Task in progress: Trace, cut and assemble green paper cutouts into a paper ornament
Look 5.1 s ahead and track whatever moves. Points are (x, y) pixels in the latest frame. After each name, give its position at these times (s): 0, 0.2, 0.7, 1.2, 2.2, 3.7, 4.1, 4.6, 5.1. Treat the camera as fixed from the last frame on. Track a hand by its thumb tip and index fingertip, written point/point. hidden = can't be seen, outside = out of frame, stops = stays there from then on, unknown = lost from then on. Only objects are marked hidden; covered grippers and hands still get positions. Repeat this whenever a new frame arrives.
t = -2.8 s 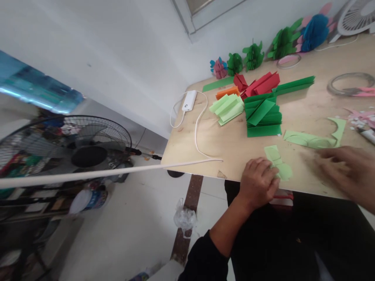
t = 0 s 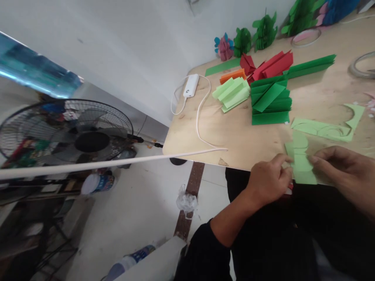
small folded light green paper: (302, 158) (305, 158) (313, 156) (307, 156) (305, 155) stops
left hand: (289, 168)/(291, 161) (288, 171)/(289, 164) (309, 180)/(302, 161) (305, 176)/(301, 159) (307, 175)/(302, 159) (306, 172)/(298, 157) stops
right hand: (310, 159)/(317, 163) (314, 162)/(321, 165) (330, 164)/(338, 169) (315, 163)/(322, 164) (316, 166)/(312, 155) (313, 165)/(305, 150) stops

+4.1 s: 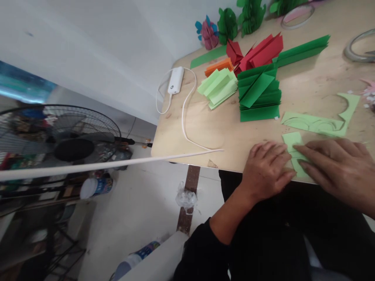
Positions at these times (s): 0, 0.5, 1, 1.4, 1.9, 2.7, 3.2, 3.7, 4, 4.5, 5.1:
left hand: (296, 173)/(290, 156) (295, 174)/(289, 158) (295, 173)/(289, 157) (296, 172)/(289, 157) (295, 173)/(288, 158) (296, 172)/(288, 157) (296, 173)/(288, 158) (295, 174)/(288, 158) (294, 173)/(288, 158) (290, 168)/(289, 157) (290, 167)/(289, 157)

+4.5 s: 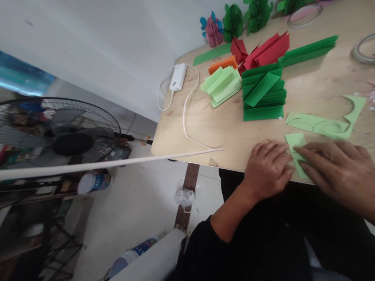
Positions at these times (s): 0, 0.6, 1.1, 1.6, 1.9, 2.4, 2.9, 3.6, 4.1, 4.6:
left hand: (293, 168)/(291, 158) (293, 168)/(291, 158) (294, 170)/(291, 159) (295, 170)/(292, 158) (295, 170)/(292, 159) (297, 172)/(291, 159) (296, 171)/(291, 160) (296, 171)/(291, 160) (296, 170)/(292, 157) (303, 172)/(293, 154)

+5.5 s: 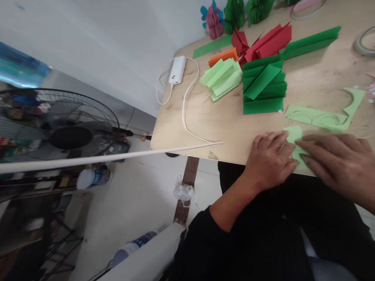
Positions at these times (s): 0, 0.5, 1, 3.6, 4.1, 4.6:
white pen: hidden hidden outside hidden (341, 175) (322, 174)
right hand: (306, 158)/(299, 145) (316, 161)/(309, 147) (319, 171)/(311, 161) unknown

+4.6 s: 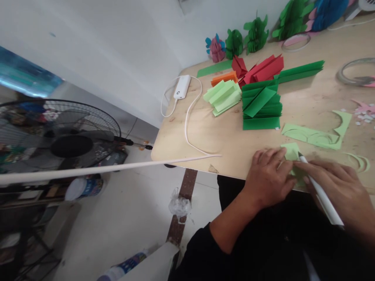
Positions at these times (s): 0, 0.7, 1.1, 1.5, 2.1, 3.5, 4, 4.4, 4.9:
white pen: (321, 192) (315, 188) (331, 160) (322, 153) (319, 156) (322, 165) stops
right hand: (308, 183)/(297, 164) (308, 183)/(295, 163) (311, 161)/(303, 148) (299, 152)/(297, 145) (299, 152)/(295, 142) (298, 155)/(293, 145) (296, 155)/(291, 145) (295, 156)/(290, 145) (293, 156)/(287, 145)

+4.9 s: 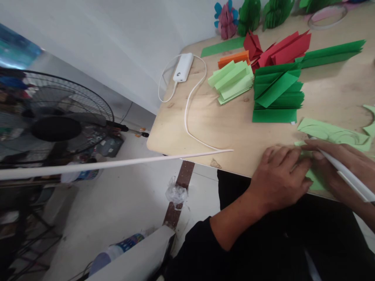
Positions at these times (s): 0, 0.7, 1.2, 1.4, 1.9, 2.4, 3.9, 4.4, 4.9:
white pen: (346, 172) (340, 159) (336, 151) (336, 151) (335, 151) (336, 152) (346, 161) (350, 167) (352, 171)

